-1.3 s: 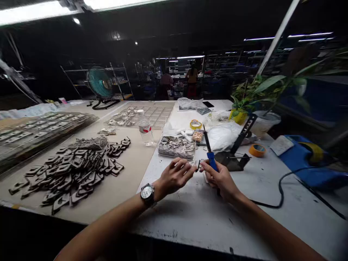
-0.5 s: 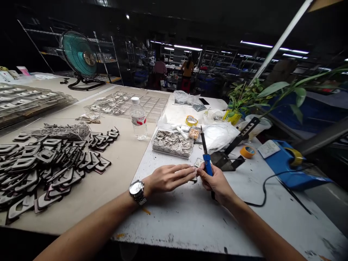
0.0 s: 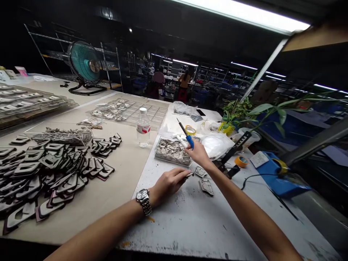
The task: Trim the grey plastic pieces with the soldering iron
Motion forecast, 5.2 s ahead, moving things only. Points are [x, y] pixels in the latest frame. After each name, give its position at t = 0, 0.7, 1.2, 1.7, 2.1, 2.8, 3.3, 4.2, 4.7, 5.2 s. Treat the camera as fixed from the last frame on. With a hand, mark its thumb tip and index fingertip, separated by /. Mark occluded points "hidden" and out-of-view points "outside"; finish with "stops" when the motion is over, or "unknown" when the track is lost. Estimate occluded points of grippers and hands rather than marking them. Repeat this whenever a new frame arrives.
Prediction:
blue soldering iron: [189, 138] [207, 143] [198, 161] [199, 160] [200, 161] [198, 162] [198, 162] [215, 151] [206, 175] [189, 180]
grey plastic piece: [190, 175] [181, 169] [185, 173] [187, 173] [186, 172] [186, 171] [185, 172] [185, 173] [171, 172] [164, 168]
left hand: [186, 177]/[193, 172] [184, 166]/[180, 174] [186, 169]/[183, 175] [187, 167]/[190, 175] [187, 167]/[190, 175] [191, 173]/[191, 176] [191, 173]/[188, 177] [188, 171]/[183, 179] [176, 170]/[170, 177] [167, 165]/[162, 172]
right hand: [186, 150]/[189, 147] [190, 152]/[201, 155] [187, 171]/[195, 174] [189, 170]/[198, 173] [189, 171]/[198, 172] [187, 171]/[195, 174] [187, 172]/[195, 174] [210, 164]/[214, 161] [200, 183]/[200, 181] [192, 188]/[190, 178]

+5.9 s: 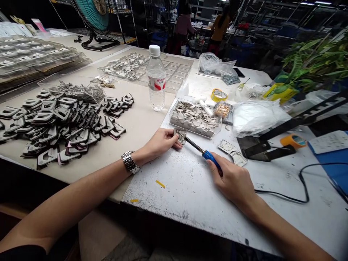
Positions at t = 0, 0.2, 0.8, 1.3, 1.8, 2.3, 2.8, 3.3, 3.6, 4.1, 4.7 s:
blue soldering iron: [206, 154] [206, 154] [206, 154] [206, 153] [206, 154] [205, 157] [205, 156] [206, 156] [206, 157] [205, 157] [266, 137]
grey plastic piece: [181, 136] [181, 135] [178, 135] [178, 135] [178, 135] [178, 133] [178, 133] [177, 133] [177, 133] [177, 133] [227, 160]
left hand: [184, 135]/[180, 142] [184, 135]/[180, 142] [179, 132]/[178, 138] [178, 133]/[178, 140] [178, 133]/[178, 142] [178, 131]/[176, 140] [179, 131]/[176, 140] [178, 131]/[176, 140] [178, 131]/[176, 140] [179, 131]/[176, 140] [231, 163]/[229, 164]
right hand: [210, 162]/[209, 153] [209, 162]/[208, 152] [211, 162]/[209, 152] [210, 161]/[209, 151] [209, 162]/[209, 150] [209, 164]/[208, 152] [209, 164]/[208, 152] [210, 164]/[209, 151] [210, 164]/[208, 152] [209, 164]/[208, 153] [269, 145]/[246, 139]

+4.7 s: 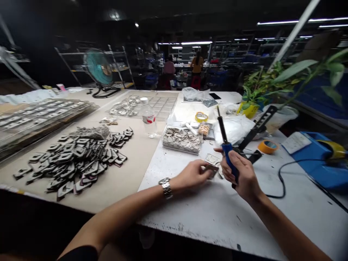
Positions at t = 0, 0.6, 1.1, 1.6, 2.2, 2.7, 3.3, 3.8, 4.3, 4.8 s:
blue soldering iron: [227, 148] [221, 153] [216, 153] [216, 151] [189, 121] [194, 117] [212, 147] [205, 149] stops
grey plastic piece: hidden hidden hidden [83, 148] [184, 165] [186, 166] [193, 156] [193, 160] stops
left hand: [214, 172]/[213, 174] [140, 152]/[144, 148] [84, 163]/[89, 148] [87, 156]/[90, 143] [184, 172]/[186, 165] [185, 172]/[188, 163] [196, 152]/[196, 159] [195, 160]/[200, 161] [196, 161]/[202, 158] [197, 161]/[202, 163]
right hand: [228, 153]/[217, 151] [218, 158]/[212, 156] [214, 159]/[209, 159] [216, 155]/[213, 159] [185, 137]/[186, 132] [183, 130]/[191, 129] [202, 154]/[202, 156] [196, 157]/[197, 158] [195, 159]/[196, 160] [194, 159]/[201, 162]

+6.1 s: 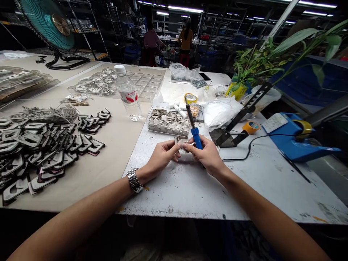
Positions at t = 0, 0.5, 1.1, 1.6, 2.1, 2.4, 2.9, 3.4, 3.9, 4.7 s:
blue soldering iron: [195, 133] [193, 148] [177, 164] [177, 166] stops
grey plastic piece: [182, 144] [153, 151] [140, 157] stops
left hand: [184, 143]/[183, 151] [157, 148]/[155, 157] [145, 155]/[143, 164] [146, 157]/[147, 164] [146, 156]/[147, 165] [143, 155]/[144, 165] stops
right hand: [184, 144]/[190, 144] [193, 158]/[189, 155] [182, 173]/[182, 165] [181, 173]/[181, 165] [181, 173]/[180, 162] stops

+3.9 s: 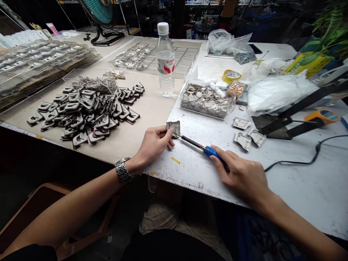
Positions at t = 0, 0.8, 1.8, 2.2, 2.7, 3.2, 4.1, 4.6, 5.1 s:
blue soldering iron: [208, 151] [210, 149] [209, 152] [209, 151] [208, 152] [298, 88] [319, 98] [306, 100] [305, 102]
grey plastic piece: [173, 129] [174, 131] [172, 129] [173, 129] [172, 130] [207, 134] [231, 131] stops
left hand: [177, 129]/[176, 138] [177, 129]/[177, 140] [176, 128]/[176, 138] [175, 129]/[176, 137] [175, 128]/[175, 138] [214, 132]/[208, 138] unknown
right hand: [214, 158]/[213, 145] [216, 156]/[214, 144] [215, 158]/[213, 145] [214, 158]/[213, 145] [213, 159]/[213, 145] [309, 88]/[274, 96] [321, 99]/[285, 107] [309, 104]/[280, 110] [312, 102]/[281, 109]

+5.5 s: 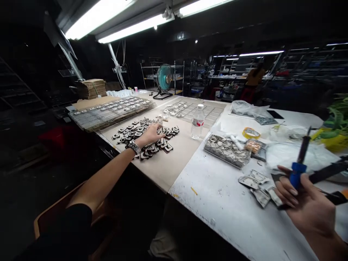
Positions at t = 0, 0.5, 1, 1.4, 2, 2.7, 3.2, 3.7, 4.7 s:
blue soldering iron: [297, 170] [286, 169] [280, 169] [283, 168] [285, 167] [249, 141] [246, 141] [281, 155] [254, 165]
grey plastic piece: hidden hidden [162, 126] [187, 146] [210, 172] [213, 172] [214, 174] [228, 169] [231, 169]
left hand: [167, 136]/[165, 129] [168, 137]/[168, 128] [167, 132]/[165, 125] [187, 153]/[190, 143] [208, 181]/[215, 172] [212, 184]/[220, 174] [207, 173]/[217, 176] [232, 170]/[225, 175] [237, 168]/[232, 177]
right hand: [300, 173]/[279, 169] [290, 175]/[274, 172] [286, 173]/[268, 170] [287, 171]/[269, 169] [291, 172]/[273, 172] [244, 156]/[246, 150] [240, 152]/[244, 151] [255, 159]/[265, 166] [235, 170]/[249, 177]

